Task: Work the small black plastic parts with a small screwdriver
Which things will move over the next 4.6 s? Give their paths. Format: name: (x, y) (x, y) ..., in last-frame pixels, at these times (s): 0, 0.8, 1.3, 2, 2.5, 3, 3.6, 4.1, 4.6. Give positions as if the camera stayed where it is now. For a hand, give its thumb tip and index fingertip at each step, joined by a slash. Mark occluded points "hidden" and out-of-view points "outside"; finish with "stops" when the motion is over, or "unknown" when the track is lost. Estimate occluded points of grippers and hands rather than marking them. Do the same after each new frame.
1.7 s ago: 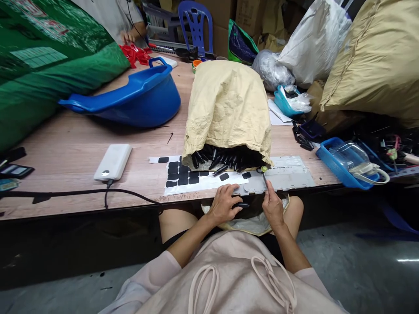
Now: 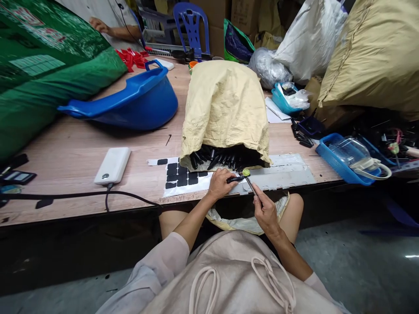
small hammer-like tool with yellow-green head: (252, 187) (252, 186) (260, 181) (258, 181) (258, 181) (258, 181) (258, 181) (258, 181) (256, 187)
slim black plastic part: hidden hidden hidden hidden hidden hidden (209, 164) (234, 179) (235, 178)
left hand: (236, 182)/(236, 178) (236, 182)/(236, 178) (236, 182)/(236, 178) (235, 210)/(237, 207) (233, 189)/(225, 170) (272, 213)/(280, 192) (213, 165)/(210, 164) (234, 182)/(233, 179) (236, 181)/(236, 178)
right hand: (256, 197)/(252, 183) (258, 196)/(254, 183) (265, 192)/(260, 181) stops

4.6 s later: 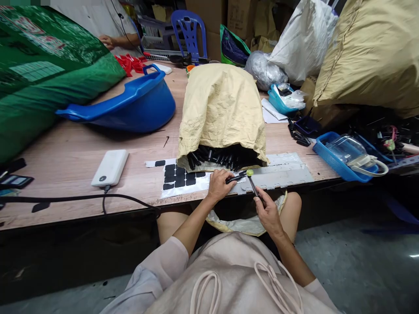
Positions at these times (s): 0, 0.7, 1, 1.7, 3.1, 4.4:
small hammer-like tool with yellow-green head: (254, 187) (243, 191) (259, 183) (261, 182) (261, 183) (251, 186)
slim black plastic part: (234, 179) (232, 179) (235, 179) (244, 201) hidden hidden
slim black plastic part: hidden hidden hidden hidden (215, 170) (234, 178)
left hand: (234, 182)/(234, 178) (234, 181)/(235, 179) (235, 182)/(235, 178) (243, 203)/(243, 199) (215, 173)/(213, 169) (233, 181)/(234, 177)
right hand: (256, 197)/(253, 186) (249, 201)/(244, 189) (263, 194)/(260, 183) (265, 194)/(263, 181) (264, 195)/(262, 181) (254, 199)/(251, 184)

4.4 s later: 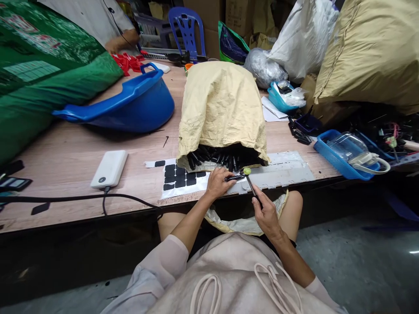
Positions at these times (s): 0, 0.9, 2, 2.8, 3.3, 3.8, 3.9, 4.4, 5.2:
small hammer-like tool with yellow-green head: (251, 186) (253, 184) (261, 181) stops
slim black plastic part: hidden hidden (217, 166) (217, 168) (223, 180) (224, 184) (224, 184) (231, 179) (234, 180)
left hand: (234, 180)/(234, 176) (235, 181)/(235, 177) (234, 210)/(236, 209) (219, 173)/(214, 167) (221, 184)/(223, 177) (222, 190)/(223, 181) (222, 189)/(222, 182) (229, 183)/(230, 179) (234, 185)/(233, 180)
right hand: (254, 198)/(251, 184) (257, 196)/(254, 183) (265, 193)/(262, 179) stops

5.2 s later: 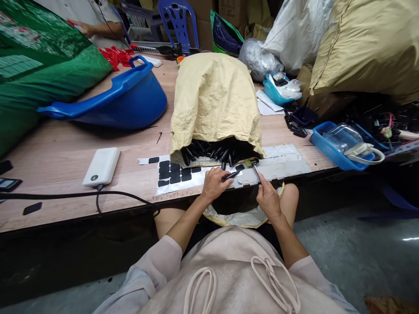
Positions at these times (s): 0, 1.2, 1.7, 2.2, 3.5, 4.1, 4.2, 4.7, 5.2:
small hammer-like tool with yellow-green head: (257, 175) (239, 185) (260, 173) (258, 175) (257, 176) (258, 177) (256, 177) (244, 180) (236, 186)
slim black plastic part: (230, 175) (229, 176) (232, 177) (236, 195) hidden hidden hidden hidden hidden
slim black plastic part: (225, 160) (225, 160) (225, 160) (225, 160) (224, 180) (229, 174) stops
left hand: (230, 179)/(230, 175) (230, 178)/(231, 178) (231, 180)/(230, 177) (232, 196)/(233, 192) (222, 183)/(219, 181) (228, 177)/(227, 173) stops
right hand: (260, 186)/(258, 173) (245, 194)/(237, 180) (265, 182)/(261, 171) (259, 183)/(260, 171) (259, 183)/(259, 171) (258, 185)/(257, 175) (256, 186)/(255, 175) (246, 192)/(243, 177) (241, 194)/(236, 182)

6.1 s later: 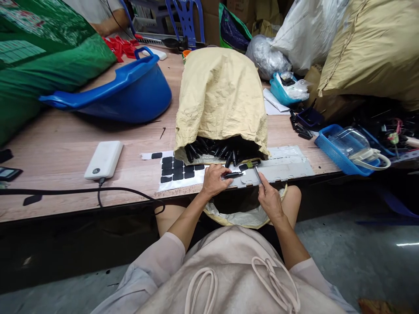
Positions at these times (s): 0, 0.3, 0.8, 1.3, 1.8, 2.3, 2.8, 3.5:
small hammer-like tool with yellow-green head: (258, 176) (258, 176) (257, 176) (257, 175) (258, 176) (247, 183) (245, 183) (262, 176)
slim black plastic part: (232, 175) (243, 195) hidden hidden hidden hidden hidden hidden
slim black plastic part: (228, 160) (228, 160) (228, 160) (225, 162) (231, 172) stops
left hand: (231, 178)/(231, 173) (239, 196)/(239, 192) (239, 198)/(239, 197) (226, 165)/(224, 164) (230, 175)/(229, 172) stops
right hand: (261, 185)/(259, 172) (260, 185)/(258, 172) (260, 185)/(258, 172) (260, 185)/(259, 172) (258, 185)/(258, 172) (250, 193)/(247, 179) (246, 194)/(243, 179) (264, 187)/(262, 174)

